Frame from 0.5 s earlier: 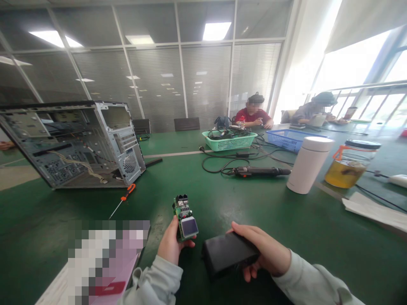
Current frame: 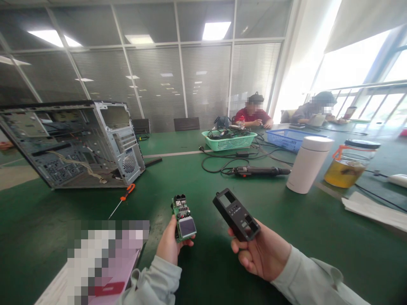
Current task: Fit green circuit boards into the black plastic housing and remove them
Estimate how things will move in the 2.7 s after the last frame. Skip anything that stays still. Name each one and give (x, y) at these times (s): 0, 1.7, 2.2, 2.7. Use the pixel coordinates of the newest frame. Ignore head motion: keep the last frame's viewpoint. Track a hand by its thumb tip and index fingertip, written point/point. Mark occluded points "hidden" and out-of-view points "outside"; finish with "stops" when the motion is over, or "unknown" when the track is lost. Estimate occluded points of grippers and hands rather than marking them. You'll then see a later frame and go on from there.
green circuit board with small display: (184, 218) (188, 221) stops
left hand: (177, 213)/(187, 210) (179, 218)/(192, 217) stops

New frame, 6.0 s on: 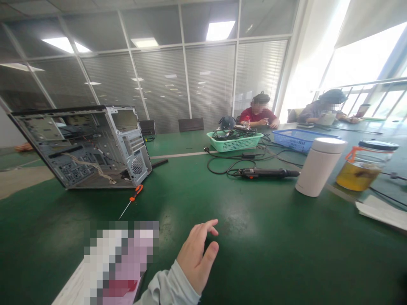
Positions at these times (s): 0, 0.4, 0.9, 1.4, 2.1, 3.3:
green circuit board with small display: hidden hidden (228, 229) (228, 230) (228, 230) (224, 248)
black plastic housing: hidden hidden (228, 232) (231, 246) (230, 236) (236, 266)
left hand: (214, 242)/(218, 224) (218, 245)/(222, 229) (215, 245)/(213, 220) (207, 227)/(210, 243) (218, 241)/(216, 226) (214, 239)/(219, 238)

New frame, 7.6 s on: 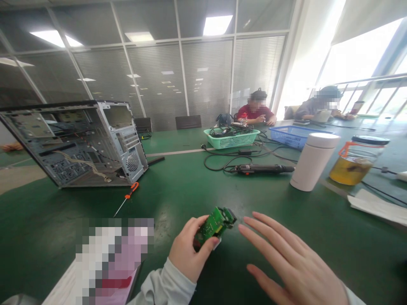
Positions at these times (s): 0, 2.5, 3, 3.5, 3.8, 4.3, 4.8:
black plastic housing: hidden hidden hidden hidden (218, 226) (225, 239) (223, 238)
left hand: (215, 237)/(211, 219) (201, 229)/(207, 225) (202, 228)/(207, 225) (200, 225)/(206, 222) (192, 219)/(200, 213) (211, 232)/(209, 228) (202, 223)/(207, 229)

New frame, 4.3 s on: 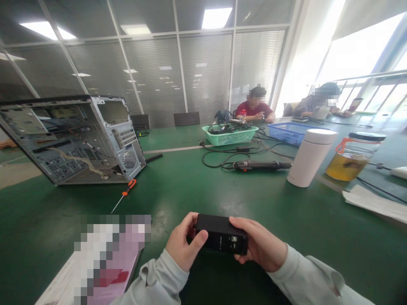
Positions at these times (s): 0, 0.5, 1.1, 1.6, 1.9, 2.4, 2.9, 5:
green circuit board with small display: hidden hidden (223, 224) (218, 228) (215, 236) (210, 236) (185, 214) (186, 215)
black plastic housing: (221, 235) (219, 233) (225, 233) (226, 244) (228, 253) (229, 259) (234, 223) hidden
left hand: (207, 228)/(206, 224) (198, 219)/(203, 225) (210, 232)/(208, 229) (203, 227)/(202, 234) (200, 224)/(207, 223) (202, 221)/(208, 234) (180, 209)/(198, 213) (182, 211)/(199, 214)
right hand: (224, 218)/(226, 230) (229, 220)/(221, 233) (228, 225)/(230, 215) (225, 230)/(225, 219) (225, 230)/(222, 224) (225, 233)/(221, 226) (239, 210)/(231, 224) unknown

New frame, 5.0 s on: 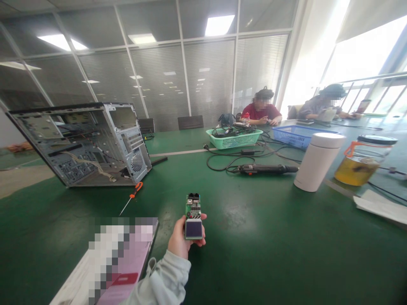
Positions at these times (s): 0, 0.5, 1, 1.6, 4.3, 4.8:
green circuit board with small display: (193, 218) (199, 222) (226, 243) (235, 252) hidden hidden
left hand: (189, 213)/(206, 217) (189, 216)/(203, 218) (221, 244)/(223, 231) (236, 267)/(233, 231) (213, 239)/(222, 232) (212, 240)/(221, 233)

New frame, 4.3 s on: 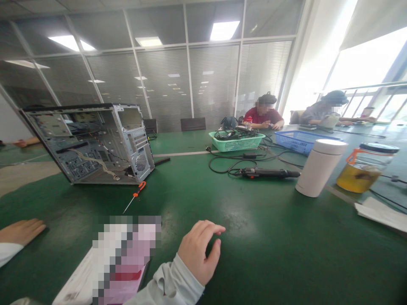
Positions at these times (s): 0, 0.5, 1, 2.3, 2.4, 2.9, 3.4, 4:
green circuit board with small display: hidden hidden (275, 238) hidden hidden (233, 223) (231, 229) (229, 234)
black plastic housing: hidden hidden (277, 241) (228, 237) (230, 236) (235, 232) (233, 231) (234, 247)
left hand: (216, 239)/(225, 233) (215, 240)/(224, 234) (211, 233)/(221, 225) (207, 221)/(210, 241) (209, 221)/(214, 230) (219, 255)/(219, 221) (221, 240)/(216, 230) (214, 231)/(215, 234)

